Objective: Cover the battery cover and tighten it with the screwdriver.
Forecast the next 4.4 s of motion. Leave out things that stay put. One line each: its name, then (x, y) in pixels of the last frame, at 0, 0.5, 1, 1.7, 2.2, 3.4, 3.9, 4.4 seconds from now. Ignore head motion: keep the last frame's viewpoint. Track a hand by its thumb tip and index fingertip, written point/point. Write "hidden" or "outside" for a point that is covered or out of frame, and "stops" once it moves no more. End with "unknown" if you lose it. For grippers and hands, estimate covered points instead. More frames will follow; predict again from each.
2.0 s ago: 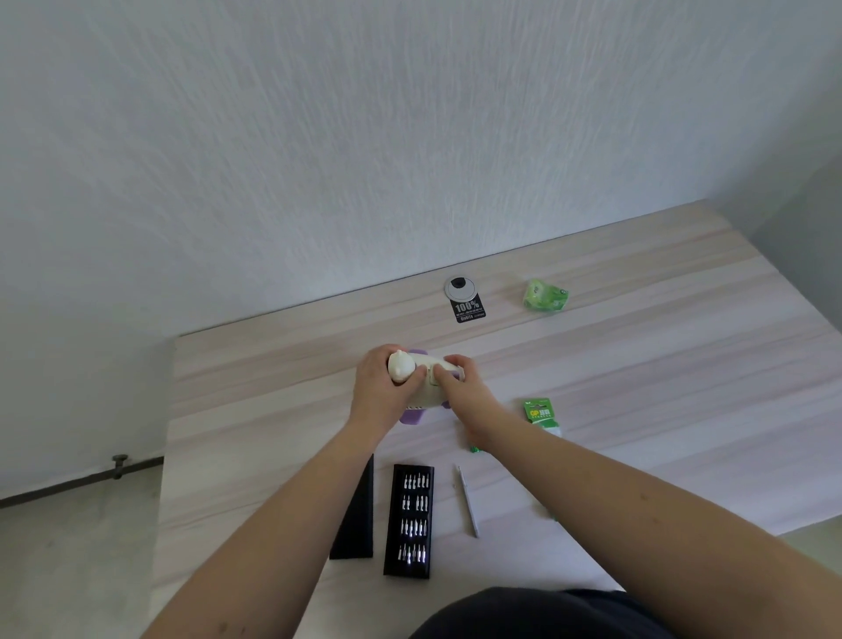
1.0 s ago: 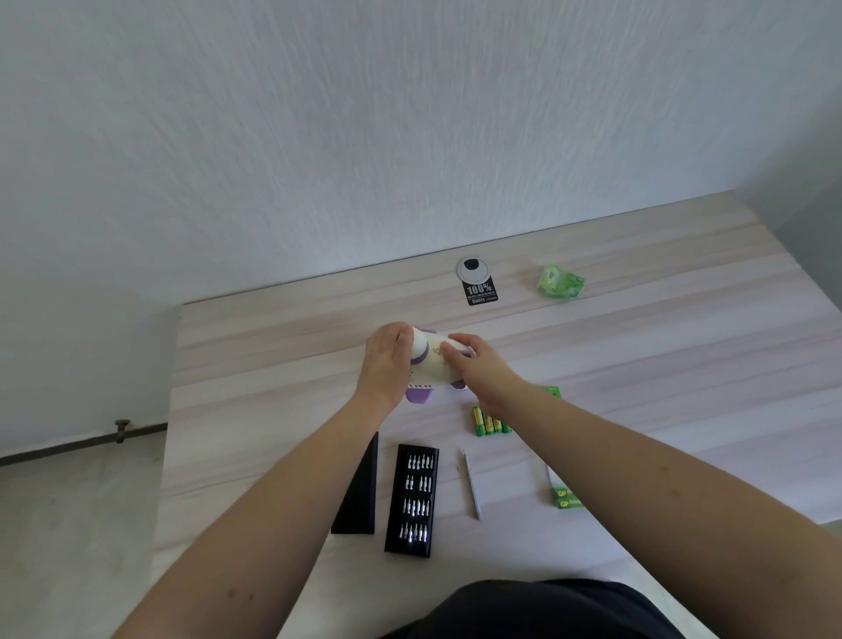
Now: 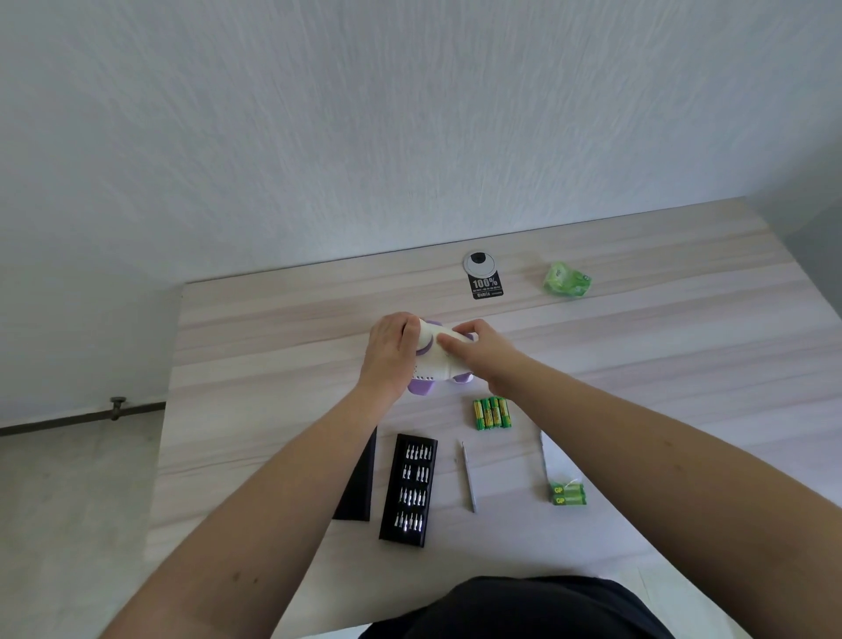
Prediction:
white and purple toy airplane: (434, 356) (437, 358) (437, 360) (431, 358) (436, 361) (439, 382) (418, 388) (418, 388)
silver screwdriver: (468, 478) (468, 478) (468, 478) (468, 478) (468, 478) (468, 478) (470, 462) (492, 470)
left hand: (410, 320)/(422, 331) (410, 321)/(430, 330) (413, 319)/(428, 331) (414, 319)/(422, 336) (414, 321)/(419, 336) (421, 326)/(416, 322) (430, 412)/(428, 395) (454, 464)/(448, 452)
right hand: (444, 335)/(455, 334) (442, 341)/(453, 334) (450, 336)/(448, 338) (445, 348)/(449, 333) (444, 361)/(451, 340) (471, 451)/(475, 449) (469, 472)/(483, 461) (498, 471)/(500, 472)

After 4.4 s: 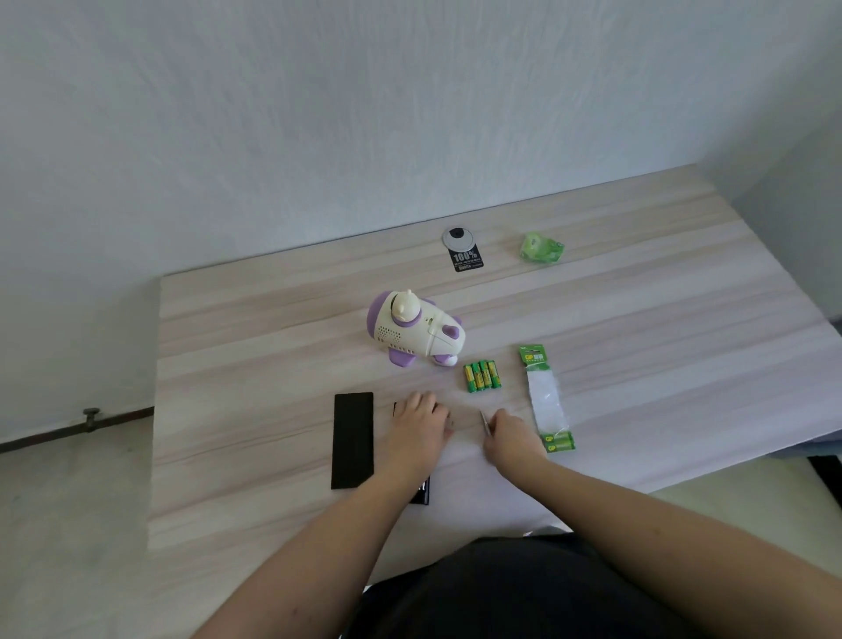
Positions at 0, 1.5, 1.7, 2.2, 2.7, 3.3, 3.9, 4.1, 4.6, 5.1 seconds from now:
silver screwdriver: (487, 427) (479, 319) (478, 297) (503, 290) (497, 299) (489, 312) (507, 321) (516, 319) (520, 312) (509, 301)
left hand: (451, 424)/(444, 415) (442, 319)/(449, 314) (423, 284)/(438, 280) (428, 263)/(450, 283) (430, 267)/(445, 294) (416, 268)/(437, 301) (438, 277)/(448, 315) (442, 278)/(452, 314) (431, 270)/(463, 300) (439, 272)/(460, 297)
right hand: (492, 428)/(494, 429) (477, 328)/(479, 323) (484, 315)/(479, 305) (505, 303)/(497, 296) (501, 307)/(488, 304) (491, 320)/(476, 313) (494, 327)/(483, 312) (502, 323)/(493, 313) (508, 313)/(500, 314) (501, 304)/(491, 304)

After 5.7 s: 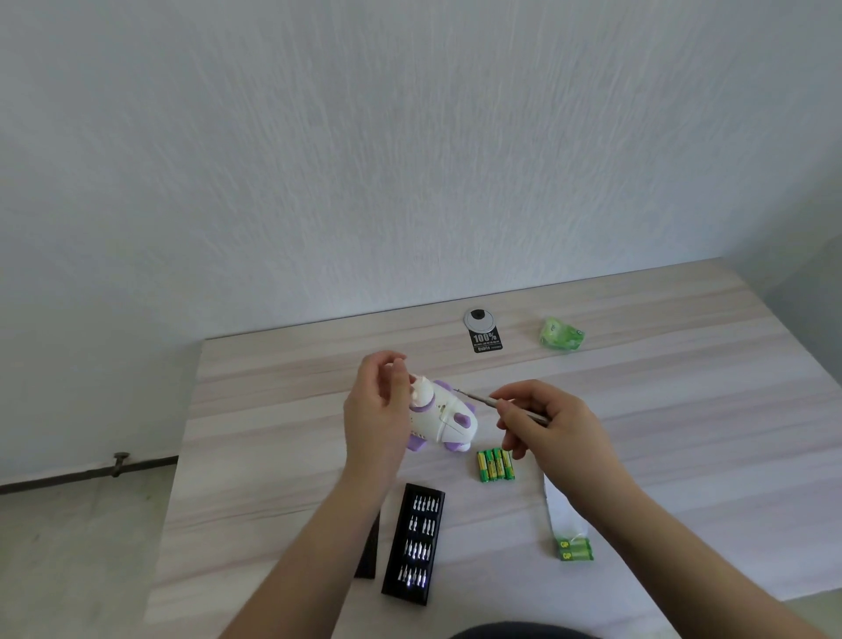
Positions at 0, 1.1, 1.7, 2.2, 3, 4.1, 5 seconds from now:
silver screwdriver: (501, 406) (473, 408) (469, 410) (467, 410) (458, 405) (437, 401) (442, 401)
left hand: (398, 363)/(407, 361) (453, 409)/(417, 373) (450, 411)/(415, 374) (449, 412)/(414, 375) (447, 411)/(416, 377) (450, 415)/(419, 383) (447, 411)/(421, 388)
right hand: (499, 405)/(492, 405) (466, 404)/(473, 406) (459, 409)/(467, 410) (458, 411)/(466, 410) (461, 400)/(464, 401) (452, 393)/(458, 397) (443, 388)/(457, 386)

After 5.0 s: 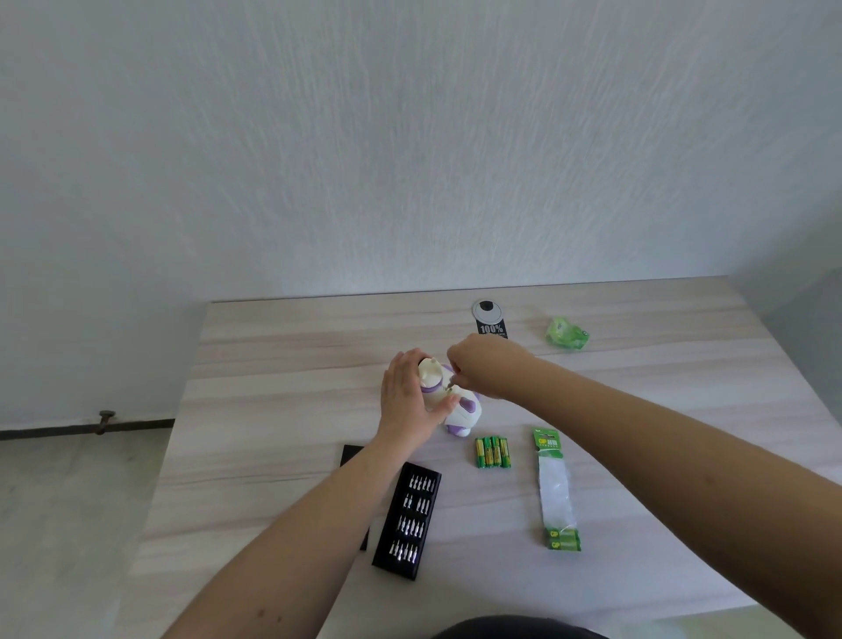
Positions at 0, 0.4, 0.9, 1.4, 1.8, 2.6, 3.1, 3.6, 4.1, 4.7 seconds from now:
white and purple toy airplane: (447, 398) (447, 397) (447, 397) (447, 398) (447, 398) (446, 397) (447, 397) (447, 395) (444, 398) (441, 380)
silver screwdriver: (453, 382) (451, 383) (450, 384) (448, 384) (450, 384) (446, 384) (447, 382) (461, 385) (486, 407) (514, 424)
left hand: (454, 393)/(430, 369) (454, 394)/(429, 371) (455, 394)/(426, 365) (454, 395)/(427, 364) (455, 395)/(427, 365) (453, 395)/(425, 364) (456, 396)/(427, 366) (456, 398)/(426, 362) (451, 409)/(426, 357) (456, 394)/(411, 349)
right hand: (455, 369)/(468, 369) (458, 376)/(459, 368) (467, 383)/(463, 376) (465, 378)/(467, 380) (457, 380)/(454, 369) (469, 378)/(469, 385) (462, 373)/(464, 382) (466, 367)/(480, 392) (496, 416)/(483, 408) (513, 430)/(500, 426)

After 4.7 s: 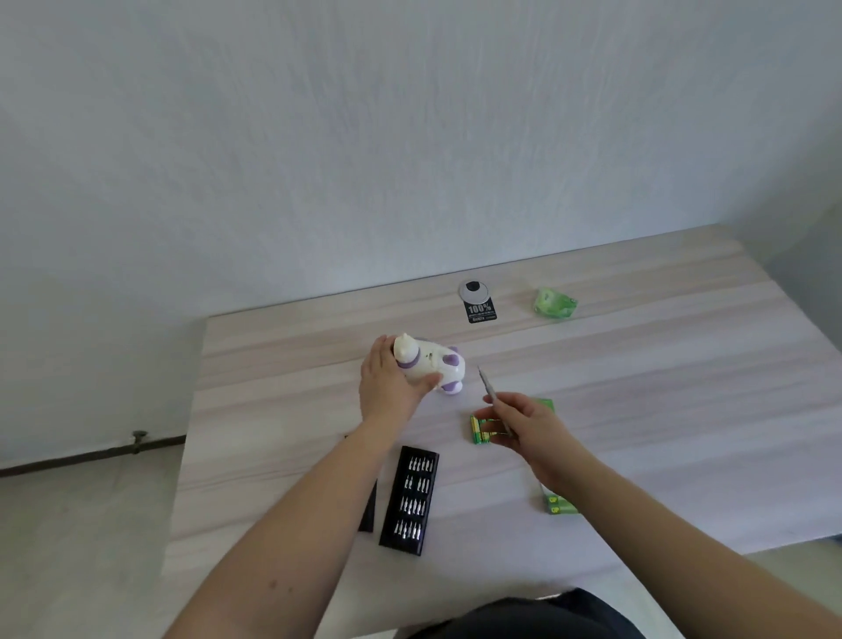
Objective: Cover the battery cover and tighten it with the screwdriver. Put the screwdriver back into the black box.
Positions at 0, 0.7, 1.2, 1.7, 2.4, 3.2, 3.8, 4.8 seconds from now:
silver screwdriver: (493, 397) (489, 404) (476, 415) (465, 443) (393, 481) (397, 477) stops
left hand: (440, 375)/(393, 338) (387, 370)/(371, 359) (480, 436)/(470, 431) (465, 454)/(459, 449) (384, 486)/(389, 482) (396, 483)/(395, 477) (403, 473)/(396, 474) (401, 477)/(395, 474)
right hand: (493, 403)/(481, 401) (487, 404)/(476, 401) (474, 421)/(468, 422) (482, 421)/(479, 423) (415, 445)/(417, 448) (430, 480)/(429, 477) (423, 483)/(425, 484) (419, 477)/(419, 477)

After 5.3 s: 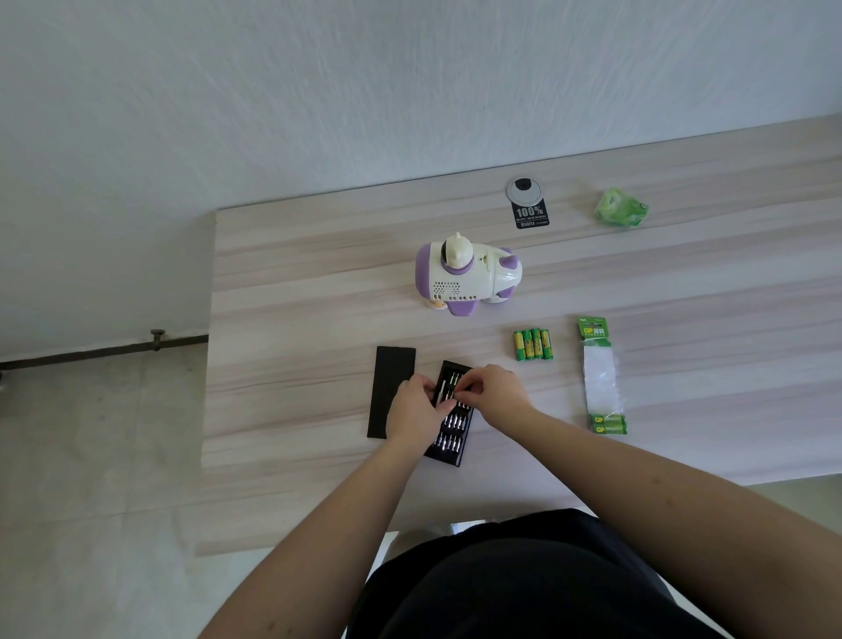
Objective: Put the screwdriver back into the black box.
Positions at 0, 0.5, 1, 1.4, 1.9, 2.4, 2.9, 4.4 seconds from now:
left hand: (451, 398)/(432, 384) (454, 399)/(434, 383) (458, 406)/(435, 385) (458, 409)/(436, 384) (453, 423)/(434, 387) (454, 423)/(434, 386) (445, 418)/(429, 392) (424, 423)/(424, 416)
right hand: (458, 393)/(457, 393) (458, 386)/(456, 385) (457, 396)/(464, 387) (454, 401)/(464, 390) (453, 403)/(464, 391) (452, 407)/(465, 389) (475, 373)/(479, 388) (461, 403)/(466, 368)

